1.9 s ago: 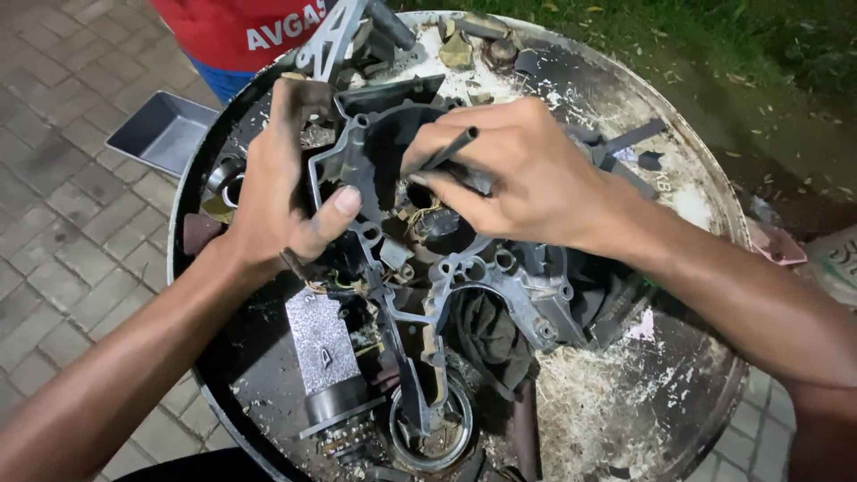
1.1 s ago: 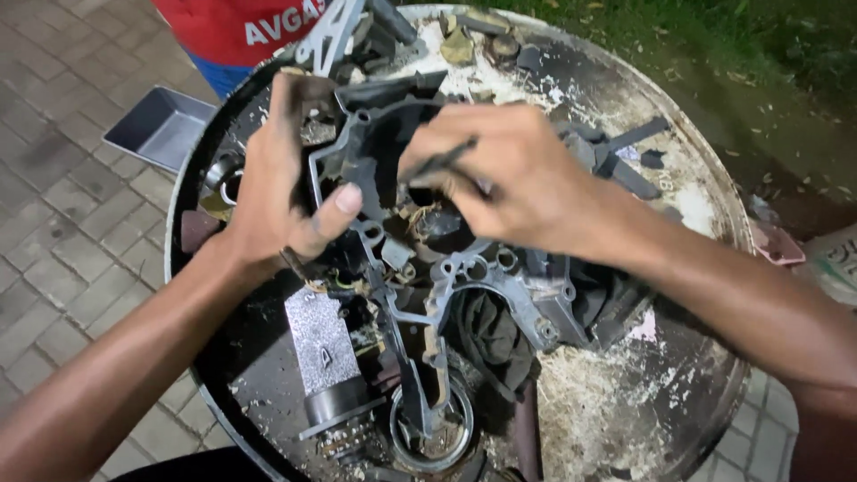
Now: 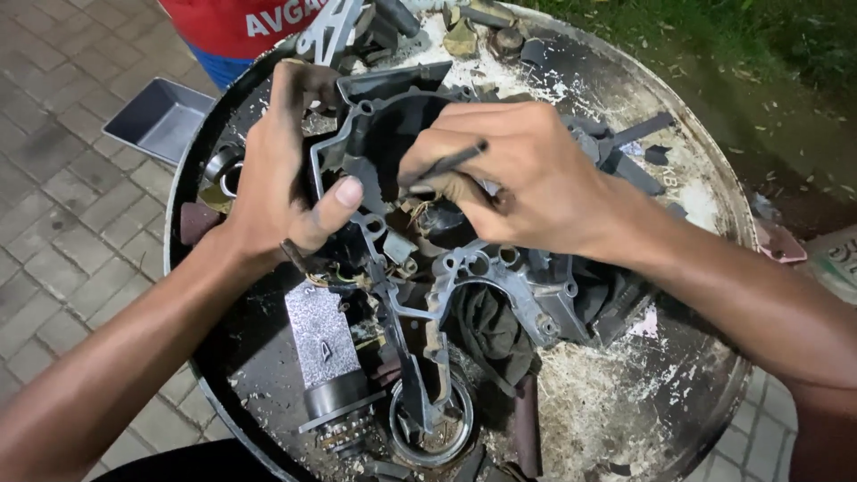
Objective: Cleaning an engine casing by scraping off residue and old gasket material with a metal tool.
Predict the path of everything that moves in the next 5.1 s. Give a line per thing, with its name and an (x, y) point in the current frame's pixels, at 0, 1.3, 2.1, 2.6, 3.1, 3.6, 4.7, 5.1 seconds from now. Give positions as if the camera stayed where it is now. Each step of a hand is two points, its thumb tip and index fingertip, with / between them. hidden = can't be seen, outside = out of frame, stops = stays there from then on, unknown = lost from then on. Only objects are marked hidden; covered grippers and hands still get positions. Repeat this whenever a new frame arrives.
thin dark metal scraping tool: (445, 163) (467, 177) (465, 136) (458, 128) (446, 176) (444, 155) (491, 68) (488, 117)
left hand: (352, 183)/(335, 86) (314, 153)/(338, 88) (310, 147)/(334, 87) (315, 148)/(336, 82) (315, 149)/(336, 85) (311, 149)/(335, 87) (319, 149)/(344, 86) (317, 141)/(339, 77)
right hand: (443, 165)/(404, 177) (468, 204)/(416, 201) (455, 174)/(431, 188) (453, 163)/(425, 174) (434, 177)/(404, 198) (415, 182)/(407, 175) (454, 101)/(445, 89) (468, 173)/(449, 150)

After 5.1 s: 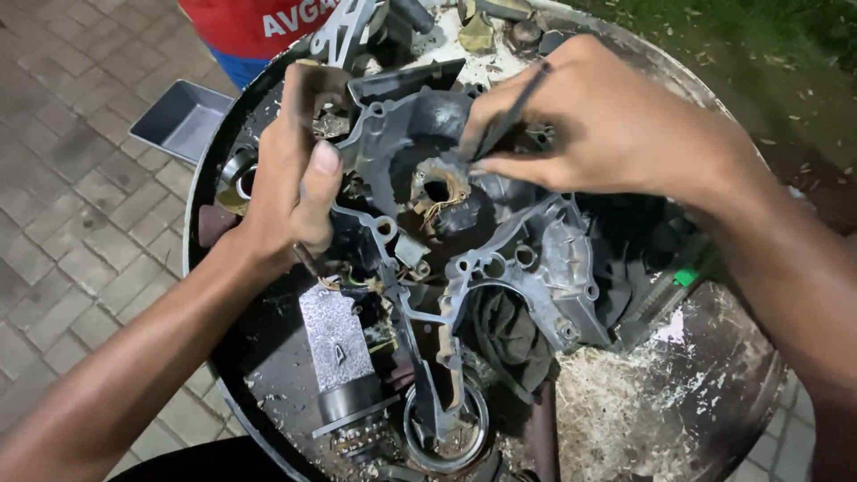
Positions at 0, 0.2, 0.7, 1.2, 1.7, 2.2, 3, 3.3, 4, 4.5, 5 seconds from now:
thin dark metal scraping tool: (505, 118) (502, 131) (531, 148) (531, 159) (543, 156) (542, 139) (541, 144) (524, 150) (529, 162) (528, 130) (549, 127)
left hand: (329, 147)/(352, 80) (327, 151)/(350, 78) (326, 149)/(352, 90) (328, 153)/(356, 94) (327, 150)/(347, 80) (330, 149)/(354, 98) (331, 153)/(351, 83) (332, 151)/(350, 91) (328, 153)/(350, 90) (332, 154)/(352, 92) (327, 148)/(344, 87)
right hand: (484, 175)/(464, 152) (472, 172)/(459, 155) (476, 172)/(473, 178) (478, 184)/(470, 194) (499, 185)/(488, 209) (477, 166)/(485, 173) (489, 177)/(493, 199) (477, 175)/(478, 187) (497, 189)/(488, 204) (488, 177)/(485, 185) (490, 167)/(497, 171)

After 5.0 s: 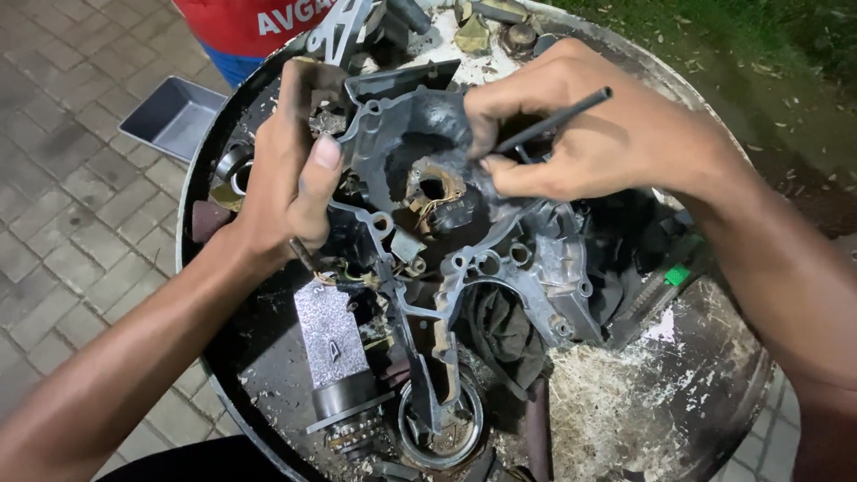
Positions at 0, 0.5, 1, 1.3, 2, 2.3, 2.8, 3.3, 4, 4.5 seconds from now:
thin dark metal scraping tool: (545, 126) (550, 168) (548, 167) (544, 171) (549, 179) (548, 172) (545, 173) (548, 181) stops
right hand: (486, 164)/(493, 169) (485, 192)/(502, 198) (480, 188)/(504, 185) (478, 185)/(493, 190) (481, 196)/(503, 201) (480, 191)/(502, 189) (476, 195)/(496, 188) (478, 205)/(503, 198) (478, 203)/(492, 198) (469, 200)/(486, 192)

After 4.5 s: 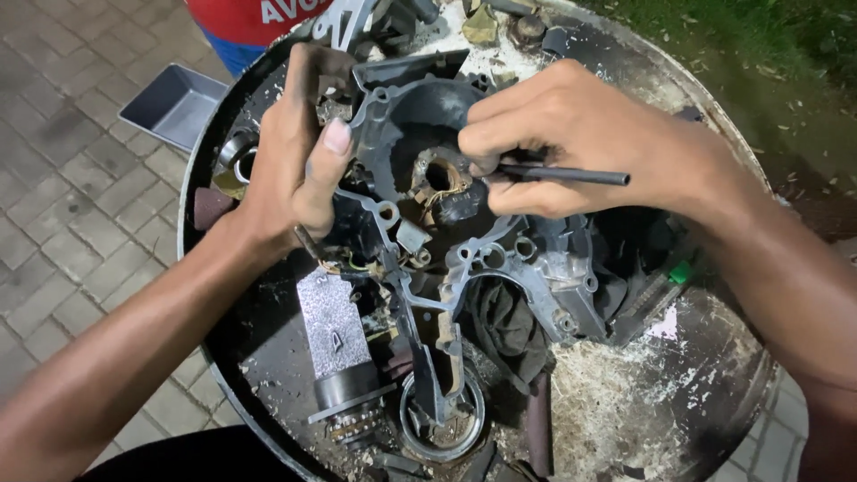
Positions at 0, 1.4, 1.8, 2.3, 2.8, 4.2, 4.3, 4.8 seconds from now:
thin dark metal scraping tool: (557, 174) (571, 163) (568, 162) (562, 150) (545, 129) (529, 122) (527, 132) (591, 125)
left hand: (342, 130)/(356, 78) (334, 128)/(356, 72) (331, 132)/(354, 72) (338, 128)/(353, 72) (336, 129)/(357, 71) (357, 137)/(369, 77) (366, 137)/(371, 71) (352, 163)/(371, 61)
right hand: (478, 191)/(495, 184) (496, 188)/(512, 196) (490, 194)/(527, 195) (491, 171)/(529, 171) (493, 174)/(510, 181) (485, 157)/(470, 148) (483, 165)/(471, 152) (501, 156)/(496, 130)

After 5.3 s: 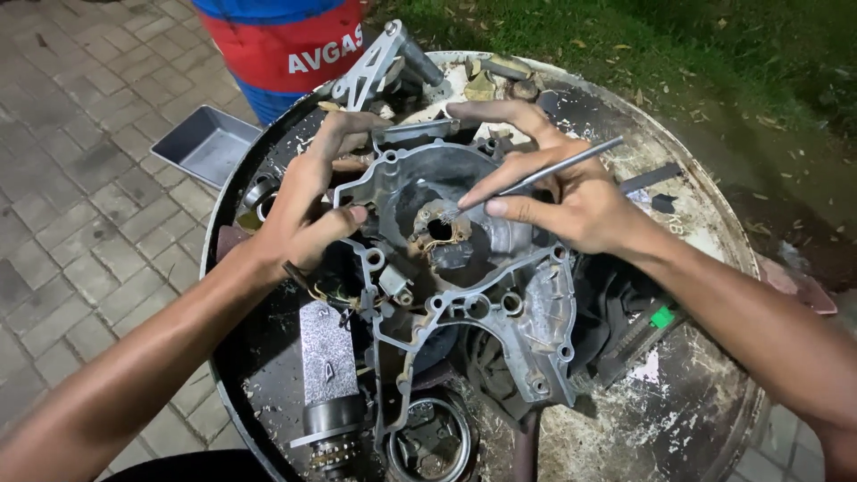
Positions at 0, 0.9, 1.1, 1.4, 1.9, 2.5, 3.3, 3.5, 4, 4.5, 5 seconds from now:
thin dark metal scraping tool: (542, 173) (547, 225) (544, 222) (548, 226) (539, 235) (545, 159) (485, 164) (486, 166) (502, 158) (505, 177) (495, 170)
left hand: (358, 206)/(381, 125) (358, 216)/(378, 122) (354, 217)/(379, 125) (357, 216)/(378, 121) (356, 214)/(378, 123) (358, 191)/(378, 124) (369, 203)/(394, 126) (379, 195)/(397, 137) (391, 187)/(391, 128) (389, 191)/(389, 134) (389, 191)/(389, 136)
right hand: (489, 209)/(476, 200) (489, 226)/(473, 219) (494, 235)/(477, 234) (491, 236)/(481, 232) (490, 242)/(474, 242) (491, 181)/(473, 170) (455, 191)/(454, 184) (458, 187)/(456, 181) (465, 204)/(467, 205) (475, 207)/(465, 197) (478, 211)/(448, 182)

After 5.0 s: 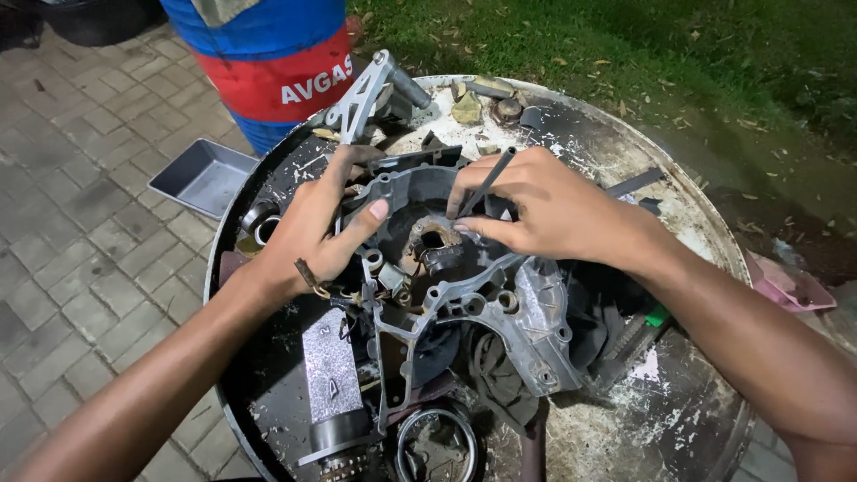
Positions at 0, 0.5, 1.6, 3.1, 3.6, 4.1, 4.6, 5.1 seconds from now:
right hand: (471, 224)/(441, 198) (466, 224)/(439, 209) (462, 219)/(443, 210) (461, 220)/(455, 222) (463, 227)/(450, 227) (458, 225)/(445, 226) (452, 218)/(447, 217) (464, 219)/(449, 208)

